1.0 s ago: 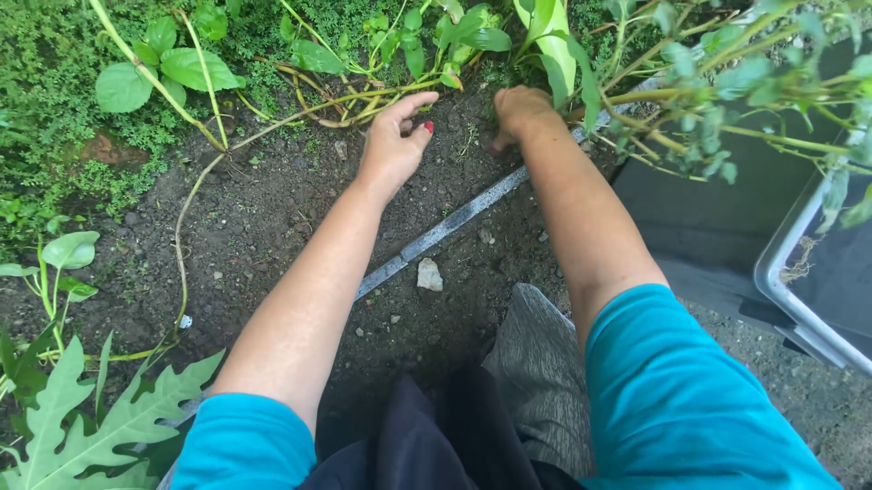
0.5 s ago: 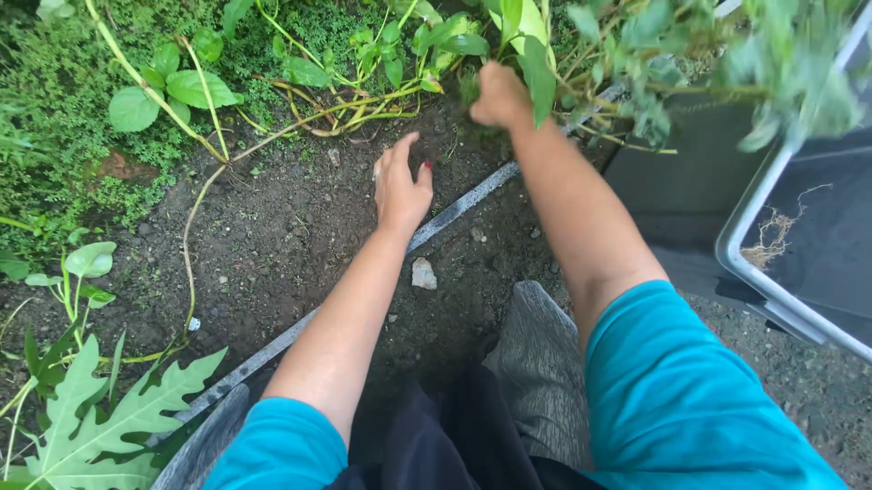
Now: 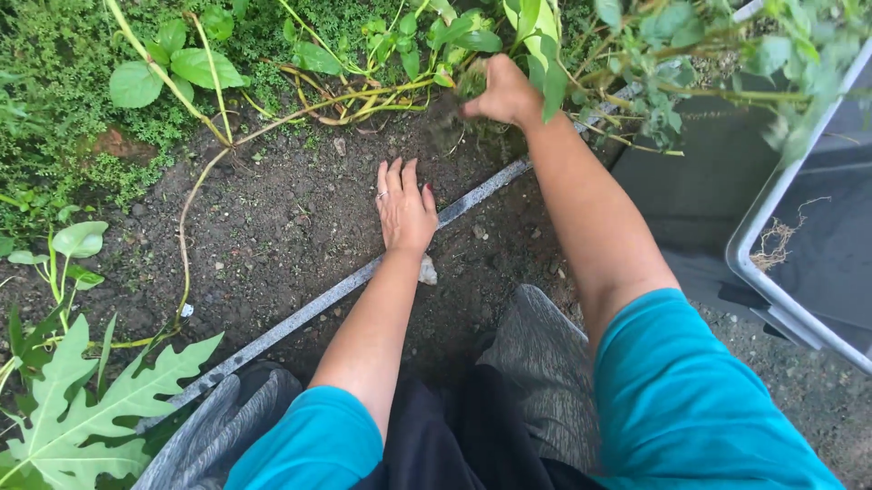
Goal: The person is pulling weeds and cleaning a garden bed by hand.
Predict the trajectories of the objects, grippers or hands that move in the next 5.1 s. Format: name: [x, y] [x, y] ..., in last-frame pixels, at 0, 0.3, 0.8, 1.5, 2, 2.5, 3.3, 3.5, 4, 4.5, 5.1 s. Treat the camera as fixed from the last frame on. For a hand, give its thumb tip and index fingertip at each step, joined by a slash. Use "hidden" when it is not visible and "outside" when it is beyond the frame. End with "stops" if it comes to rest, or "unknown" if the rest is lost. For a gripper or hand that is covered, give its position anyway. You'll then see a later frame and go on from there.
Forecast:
clump of small green weeds: [471, 98] [452, 129] [477, 119] [470, 141] [439, 103] [492, 75] [483, 74] [498, 87] [492, 93] [476, 99] [498, 105]
right hand: [464, 115]/[472, 85] [450, 153]/[455, 125] [501, 125]/[495, 116] [451, 153]/[462, 140] [432, 120]/[438, 95] [500, 84]/[512, 72] [474, 56]/[481, 41] [485, 73]/[500, 39] [476, 70]/[487, 52] [447, 76]/[458, 54] [462, 84]/[465, 55]

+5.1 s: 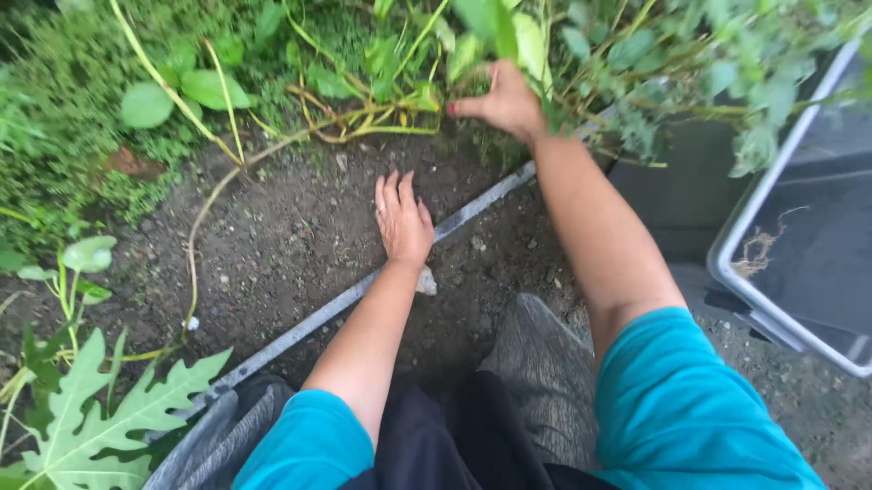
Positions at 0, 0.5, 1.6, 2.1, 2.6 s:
clump of small green weeds: [484, 125] [466, 129] [573, 182] [698, 190] [698, 190]
left hand: [420, 196]/[408, 165] [428, 138]/[437, 112] [578, 164]/[585, 118] [530, 134]/[541, 89] [383, 168]/[369, 144]
right hand: [450, 106]/[453, 81] [455, 127]/[453, 103] [583, 189]/[594, 165] [656, 79]/[676, 45] [459, 149]/[446, 142]

